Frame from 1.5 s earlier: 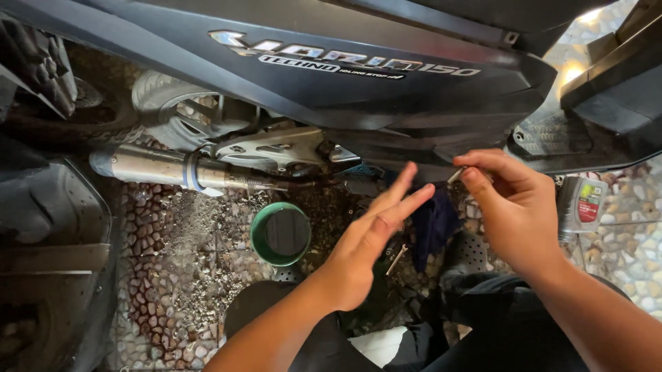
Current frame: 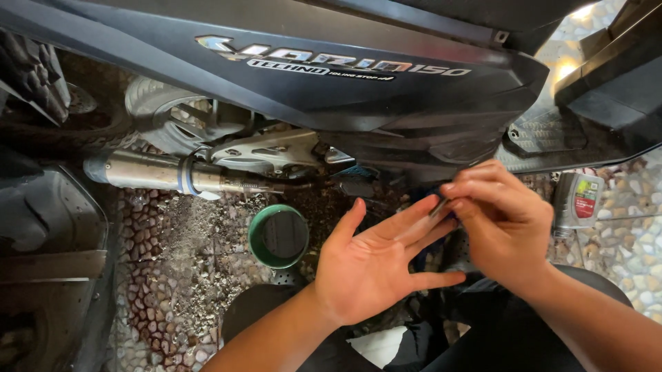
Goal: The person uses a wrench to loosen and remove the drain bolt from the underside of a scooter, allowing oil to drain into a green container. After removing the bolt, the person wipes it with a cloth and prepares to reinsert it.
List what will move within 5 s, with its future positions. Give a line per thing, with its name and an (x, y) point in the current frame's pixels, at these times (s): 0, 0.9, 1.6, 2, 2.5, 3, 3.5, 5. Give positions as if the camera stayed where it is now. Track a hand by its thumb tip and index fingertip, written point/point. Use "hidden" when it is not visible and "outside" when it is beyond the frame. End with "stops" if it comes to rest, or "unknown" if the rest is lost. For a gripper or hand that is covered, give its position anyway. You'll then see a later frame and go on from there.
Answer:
small metal drain bolt: (439, 207) (441, 208) (414, 225) (403, 219) (376, 209) hidden hidden hidden
small silver wrench: (389, 262) (389, 262) (389, 262) (389, 262) (389, 262) (389, 262) (389, 262) (404, 249)
left hand: (359, 200)/(426, 201) (404, 234)/(413, 206) (405, 238)/(398, 224) (389, 228)/(385, 215) (320, 210)/(258, 165) (282, 201)/(244, 162) (282, 193)/(255, 151) (318, 186)/(317, 173)
right hand: (456, 199)/(452, 189) (460, 199)/(464, 191) (442, 217)/(444, 210) (438, 216)/(435, 204) (391, 214)/(387, 205) (397, 227)/(399, 224) (396, 219)/(399, 216) (398, 249)/(406, 248)

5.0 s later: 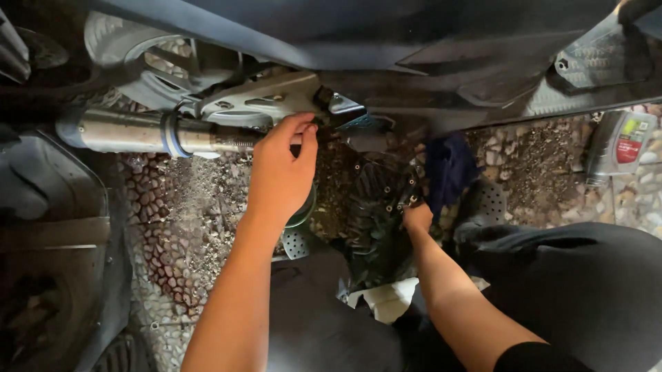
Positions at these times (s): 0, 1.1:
right hand: (406, 205)/(414, 204) (418, 196)/(421, 194)

